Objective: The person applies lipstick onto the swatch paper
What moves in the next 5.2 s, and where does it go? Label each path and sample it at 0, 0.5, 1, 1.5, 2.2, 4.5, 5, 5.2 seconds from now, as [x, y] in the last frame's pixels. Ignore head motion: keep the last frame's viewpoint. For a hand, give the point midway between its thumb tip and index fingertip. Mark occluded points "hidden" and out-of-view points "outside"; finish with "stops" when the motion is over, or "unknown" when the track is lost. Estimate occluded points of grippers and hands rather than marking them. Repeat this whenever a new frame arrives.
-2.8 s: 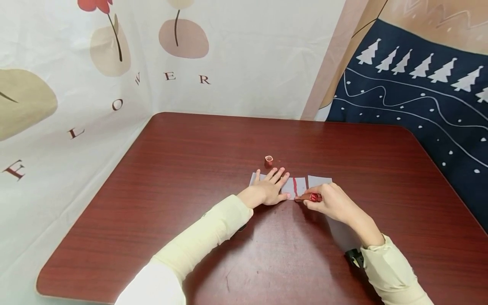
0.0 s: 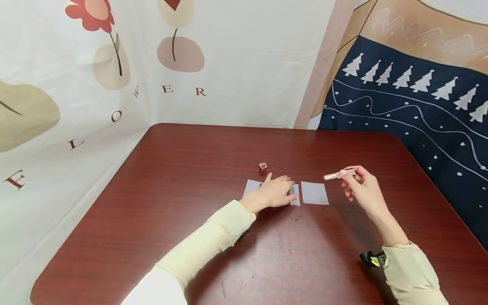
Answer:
red and gold lipstick tube: [339, 175] [327, 175] [321, 175] [321, 176] [323, 179] hidden [324, 183] [324, 183]
right hand: [334, 174] [320, 175] [313, 176] stops

